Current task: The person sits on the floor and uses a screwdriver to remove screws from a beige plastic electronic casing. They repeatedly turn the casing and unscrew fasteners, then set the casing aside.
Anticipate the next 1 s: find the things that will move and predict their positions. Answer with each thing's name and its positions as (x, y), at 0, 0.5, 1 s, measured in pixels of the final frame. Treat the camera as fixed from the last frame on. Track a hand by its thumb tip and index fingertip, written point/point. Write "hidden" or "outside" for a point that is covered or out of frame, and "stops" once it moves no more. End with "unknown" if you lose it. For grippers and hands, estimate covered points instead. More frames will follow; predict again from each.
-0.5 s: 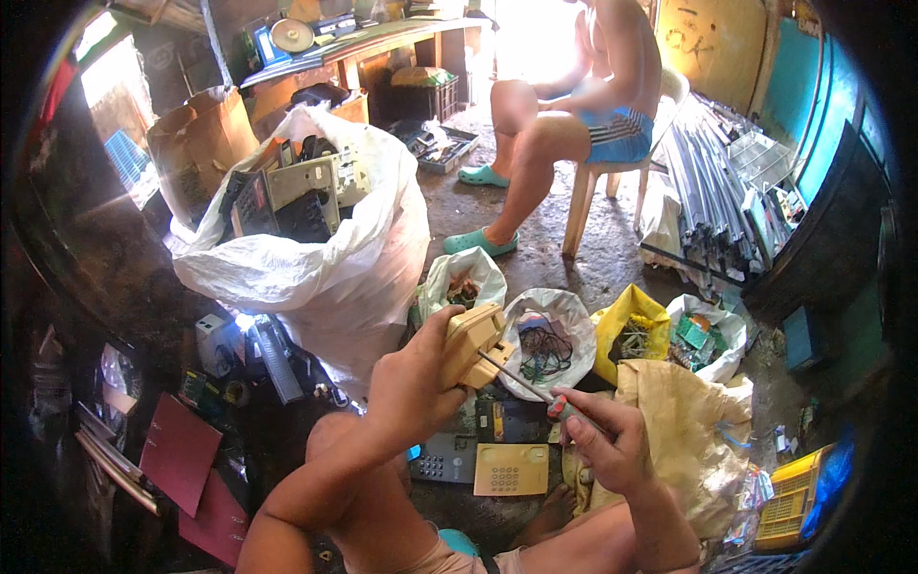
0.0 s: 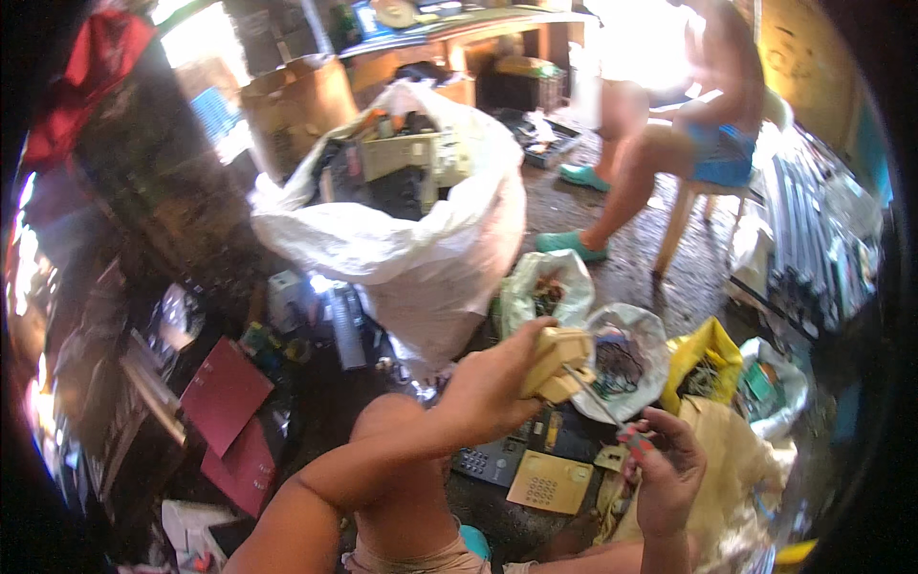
left hand: (536, 400)/(545, 320) (538, 413)/(551, 332) (532, 410)/(556, 337)
right hand: (642, 454)/(648, 415) (632, 451)/(632, 427) (618, 460)/(621, 424)

